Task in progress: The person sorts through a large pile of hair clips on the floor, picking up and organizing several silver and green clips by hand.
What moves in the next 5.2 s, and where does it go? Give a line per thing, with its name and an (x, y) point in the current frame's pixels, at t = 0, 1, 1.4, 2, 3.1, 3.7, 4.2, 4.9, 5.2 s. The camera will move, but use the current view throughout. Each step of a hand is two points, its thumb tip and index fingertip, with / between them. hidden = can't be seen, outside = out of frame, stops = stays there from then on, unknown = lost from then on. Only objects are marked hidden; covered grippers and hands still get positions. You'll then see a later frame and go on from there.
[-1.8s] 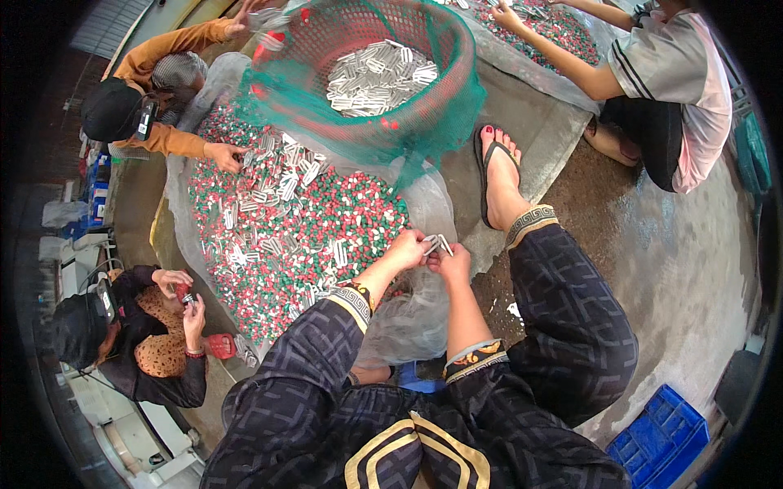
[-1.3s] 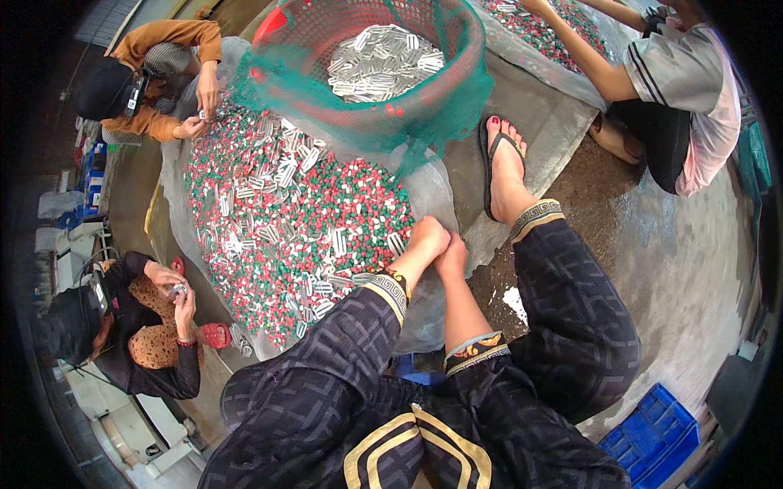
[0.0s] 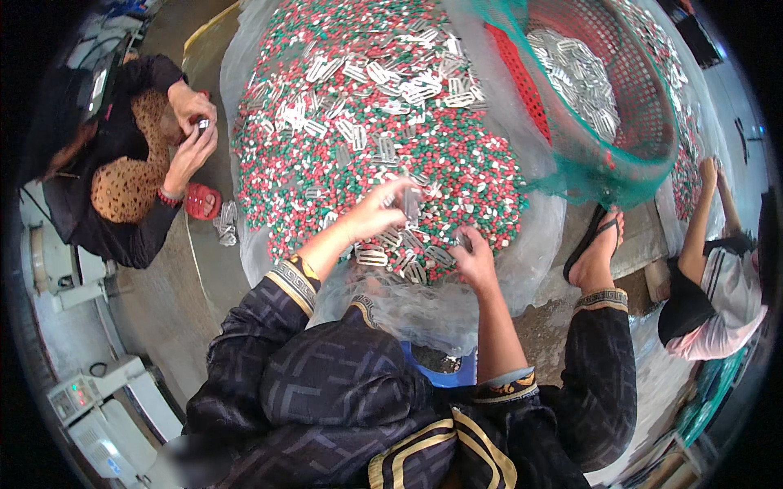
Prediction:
bunch of silver metal clips: (465, 242) (437, 257) (425, 264) (434, 249) hidden (419, 238) (417, 241) (507, 154) hidden
bunch of silver metal clips: (409, 203) (328, 213) (326, 229) (312, 229) (287, 230) (315, 190) (311, 188) (312, 187) (304, 166)
left hand: (400, 217)/(415, 200) (337, 214)/(335, 207) (341, 232)/(331, 226) (326, 237)/(319, 221) (285, 227)/(291, 205) (321, 201)/(314, 184) (319, 196)/(310, 185) (323, 189)/(312, 181) (321, 167)/(309, 160)
right hand: (457, 249)/(456, 235) (425, 262)/(432, 253) (420, 272)/(427, 253) (428, 257)/(428, 233) (376, 266)/(379, 243) (408, 232)/(410, 209) (431, 212)/(407, 208) (548, 132)/(508, 115) (619, 144)/(632, 144)

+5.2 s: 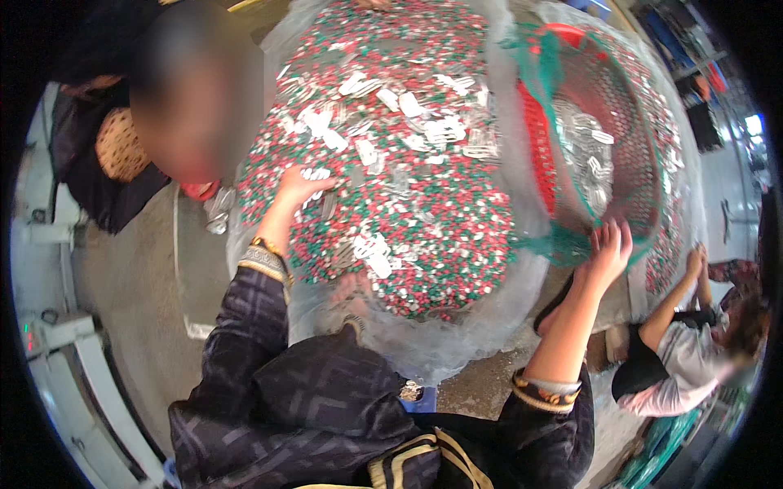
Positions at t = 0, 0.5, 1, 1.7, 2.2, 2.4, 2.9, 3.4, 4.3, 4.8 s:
bunch of silver metal clips: (316, 176) (335, 190) hidden hidden hidden hidden hidden hidden hidden hidden
bunch of silver metal clips: hidden hidden hidden hidden hidden hidden hidden (447, 253) (457, 251) (479, 259)
bunch of silver metal clips: hidden hidden hidden hidden hidden hidden hidden hidden (397, 204) (409, 192)
left hand: (332, 182)/(320, 172) (342, 202)/(330, 182) (515, 88)/(474, 56) (412, 263)/(429, 253) (433, 192)/(461, 175) (403, 251)/(432, 237) (403, 249)/(410, 219) (437, 222)/(443, 207) (400, 208)/(406, 204) (410, 207)/(408, 197)
right hand: (611, 222)/(621, 222) (376, 269)/(387, 251) (457, 254)/(464, 246) (478, 255)/(484, 249) (433, 249)/(447, 240) (455, 260)/(460, 259) (444, 249)/(459, 246) (432, 258)/(448, 252) (441, 251)/(458, 235) (478, 253)/(479, 239)

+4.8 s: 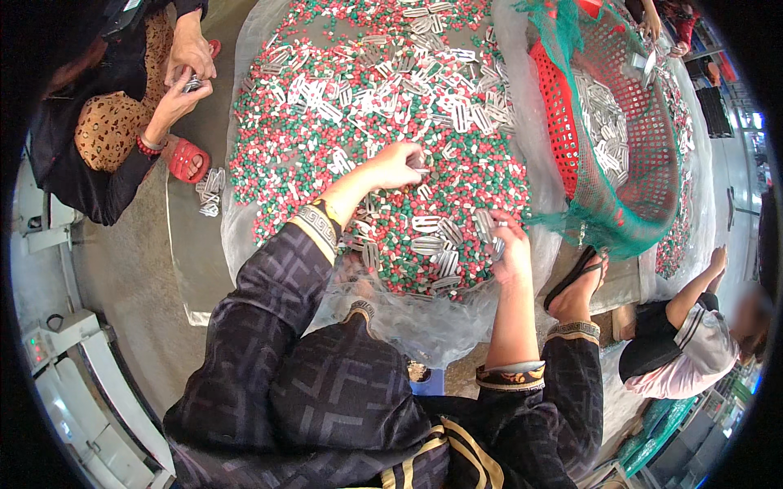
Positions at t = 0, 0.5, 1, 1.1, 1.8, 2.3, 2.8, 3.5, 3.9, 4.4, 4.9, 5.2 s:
bunch of silver metal clips: (492, 236) (460, 225) (460, 225) (458, 226) (445, 221) (451, 236) (436, 252) (477, 259) (490, 275) (453, 262) (468, 252) (447, 263)
bunch of silver metal clips: (416, 163) (421, 173) (425, 184) (411, 170) (365, 188) (311, 167) (363, 172) (370, 176) (349, 192) (367, 173) (384, 202) (437, 222)
left hand: (418, 178)/(415, 168) (421, 210)/(428, 186) (416, 200)/(415, 186) (407, 186)/(407, 171) (377, 203)/(368, 198) (312, 161)/(321, 145) (354, 176)/(368, 165) (377, 193)/(369, 178) (362, 181)/(371, 172) (370, 190)/(366, 173) (398, 200)/(404, 187) (459, 232)/(458, 217)
right hand: (491, 229)/(492, 214) (453, 231)/(465, 214) (454, 232)/(468, 221) (455, 233)/(464, 222) (440, 227)/(452, 216) (445, 241)/(456, 229) (434, 262)/(439, 242) (471, 259)/(471, 243) (495, 251)/(497, 249) (447, 269)/(459, 251) (474, 242)/(473, 226) (458, 240)/(456, 234)

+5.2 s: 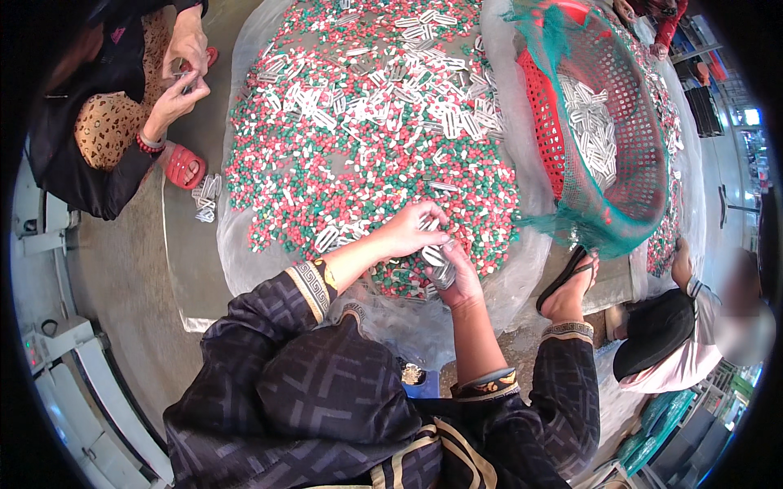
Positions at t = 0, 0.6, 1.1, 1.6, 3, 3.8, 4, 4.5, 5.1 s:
bunch of silver metal clips: hidden hidden hidden hidden (462, 231) (476, 242) (478, 239) (483, 230) (489, 221)
bunch of silver metal clips: hidden hidden hidden hidden hidden hidden (386, 212) (390, 213) (361, 237)
left hand: (449, 234)/(448, 220) (485, 200)/(476, 183) (397, 214)/(386, 193) (424, 214)/(425, 189) (405, 243)/(402, 226) (282, 190)/(273, 173) (359, 238)/(358, 227) (374, 220)/(381, 213) (361, 248)/(358, 233)
right hand: (449, 242)/(447, 237) (660, 199)/(653, 197) (432, 297)/(437, 277) (474, 246)/(476, 235) (452, 233)/(458, 231) (481, 223)/(481, 210) (451, 195)/(455, 196) (465, 199)/(478, 204) (472, 221)/(482, 219)

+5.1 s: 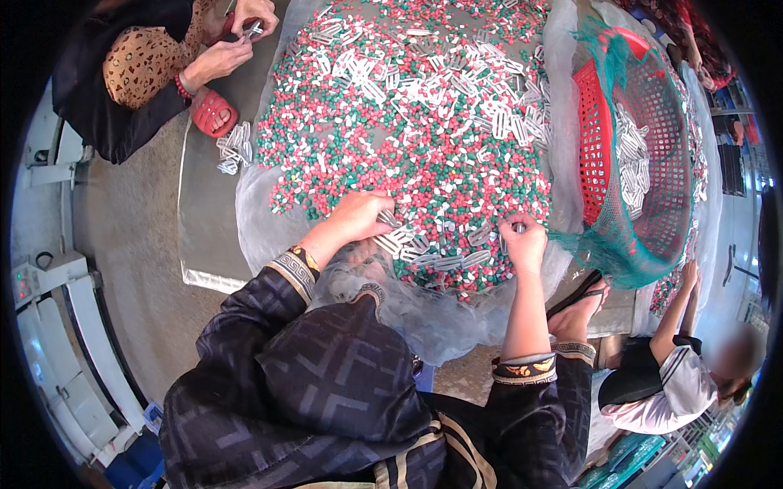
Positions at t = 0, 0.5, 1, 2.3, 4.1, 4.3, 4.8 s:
bunch of silver metal clips: (516, 227) (484, 229) (497, 230) (520, 231) hidden hidden hidden
bunch of silver metal clips: (388, 219) (392, 206) (407, 200) (400, 200) hidden (408, 237) (408, 250)
left hand: (386, 230)/(386, 214) (393, 221)/(392, 214) (396, 208)/(392, 189) (398, 201)/(393, 189) (384, 235)/(390, 219) (400, 250)/(410, 225) (397, 251)/(402, 236)
right hand: (500, 224)/(509, 224) (467, 239)/(488, 214) (494, 222)/(499, 212) (508, 230)/(519, 231) (408, 281)/(408, 261) (407, 273)/(406, 263) (419, 284)/(418, 274)

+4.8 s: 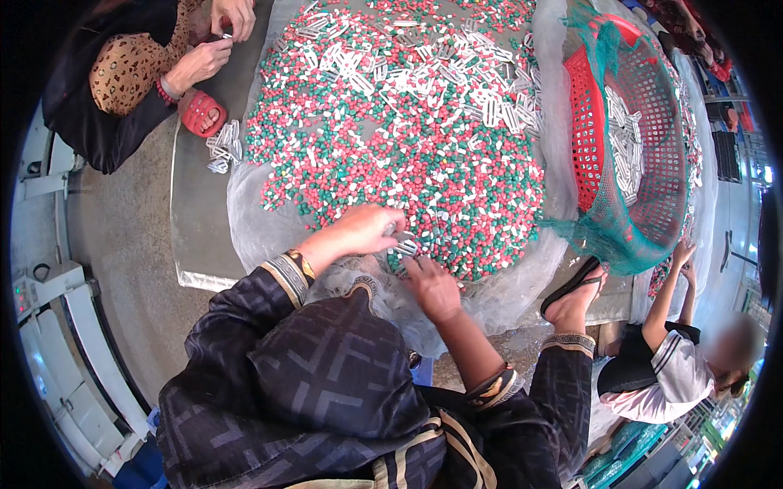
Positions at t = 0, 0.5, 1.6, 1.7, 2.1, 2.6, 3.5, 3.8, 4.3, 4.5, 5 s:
bunch of silver metal clips: hidden (458, 257) (455, 262) (456, 260) (443, 249) (556, 224) hidden hidden hidden hidden hidden
bunch of silver metal clips: (403, 242) (395, 213) (416, 222) (408, 220) hidden hidden hidden hidden hidden hidden hidden
left hand: (392, 243)/(396, 228) (395, 234)/(395, 219) (410, 233)/(419, 209) (407, 231)/(410, 210) (452, 260)/(449, 233) (405, 194)/(398, 180) (403, 280)/(407, 269) (413, 258)/(419, 244) (417, 247)/(445, 244) (405, 274)/(432, 278) (412, 142)/(411, 139)
right hand: (415, 276)/(413, 266) (462, 238)/(461, 229) (466, 235)/(455, 229) (468, 233)/(454, 228) (469, 224)/(435, 213) (591, 219)/(584, 196) (437, 283)/(443, 273) (457, 264)/(465, 256) (455, 302)/(455, 291) (454, 294)/(452, 285) (469, 238)/(478, 234)

